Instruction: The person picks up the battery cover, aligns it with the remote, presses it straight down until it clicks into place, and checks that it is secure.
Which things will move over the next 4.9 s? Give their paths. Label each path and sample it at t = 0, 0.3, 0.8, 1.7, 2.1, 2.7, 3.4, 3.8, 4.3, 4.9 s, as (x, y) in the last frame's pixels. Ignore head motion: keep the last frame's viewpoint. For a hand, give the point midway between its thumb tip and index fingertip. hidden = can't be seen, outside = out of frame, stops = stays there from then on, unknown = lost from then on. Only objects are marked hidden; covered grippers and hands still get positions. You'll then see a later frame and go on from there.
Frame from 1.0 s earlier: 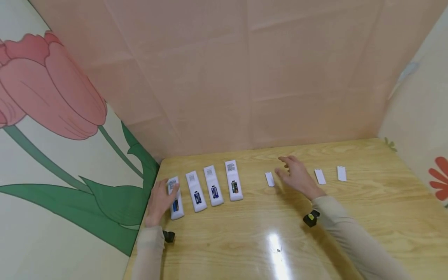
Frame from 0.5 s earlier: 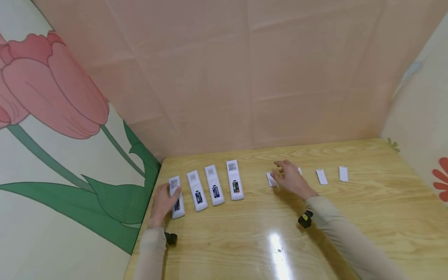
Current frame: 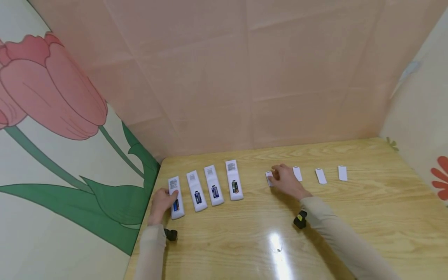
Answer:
white remote control: (176, 198) (176, 197) (176, 197) (177, 197) (177, 197) (178, 194) (185, 192) (189, 190) (195, 188) (202, 188)
white battery cover: (270, 179) (269, 179) (270, 179) (271, 179) (269, 179) (266, 180) (264, 181) (263, 181) (260, 181) (257, 182)
left hand: (180, 193) (181, 194) (181, 193) (180, 195) (179, 194) (179, 189) (187, 184) (191, 182) (198, 180) (203, 180)
right hand: (279, 173) (277, 174) (277, 175) (279, 174) (277, 174) (274, 174) (272, 175) (271, 176) (269, 176) (265, 177)

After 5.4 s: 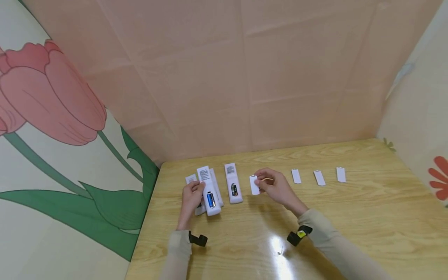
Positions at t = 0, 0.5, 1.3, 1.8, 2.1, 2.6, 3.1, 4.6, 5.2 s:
white remote control: (209, 191) (214, 190) (222, 190) (225, 191) (226, 192) (227, 192) (231, 192) stops
white battery cover: (255, 185) (251, 183) (245, 183) (241, 187) (239, 189) (236, 193) (233, 196) stops
left hand: (211, 182) (217, 182) (224, 182) (227, 182) (229, 183) (231, 182) (234, 182) stops
right hand: (263, 179) (260, 177) (254, 178) (250, 182) (247, 182) (244, 186) (242, 190) (241, 193) (240, 193)

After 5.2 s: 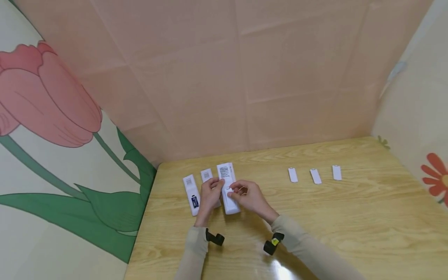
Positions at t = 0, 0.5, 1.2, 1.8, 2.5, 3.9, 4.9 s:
white remote control: (228, 189) (229, 189) (230, 187) (231, 187) (232, 187) (228, 186) (213, 188)
white battery cover: (230, 198) (231, 199) (232, 198) (234, 197) (234, 198) (231, 198) (216, 200)
left hand: (231, 179) (232, 178) (232, 177) (233, 176) (233, 176) (230, 176) (215, 180)
right hand: (238, 193) (238, 193) (241, 189) (241, 190) (242, 190) (239, 190) (230, 201)

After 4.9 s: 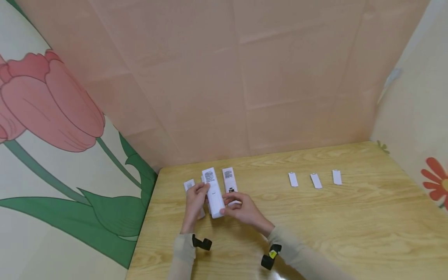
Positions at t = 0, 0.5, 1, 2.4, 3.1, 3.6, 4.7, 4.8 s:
white remote control: (214, 192) (208, 194) (200, 194) (185, 197) (180, 200) (177, 202) (176, 208) (175, 208)
white battery cover: (216, 204) (210, 205) (204, 206) (188, 208) (183, 210) (180, 212) (178, 217) (177, 217)
left hand: (216, 184) (208, 186) (202, 187) (186, 191) (180, 195) (178, 198) (177, 205) (176, 206)
right hand: (230, 205) (224, 206) (218, 207) (201, 211) (196, 212) (193, 213) (191, 220) (191, 220)

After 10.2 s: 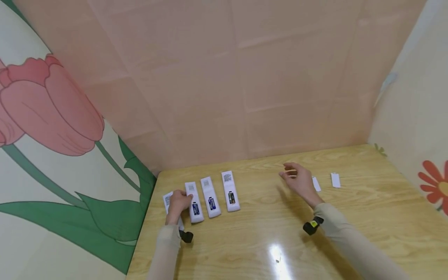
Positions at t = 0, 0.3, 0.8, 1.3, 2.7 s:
left hand: (196, 196) (196, 196) (194, 194) (194, 191) (205, 189)
right hand: (290, 169) (295, 171) (298, 173) (300, 176) (299, 178)

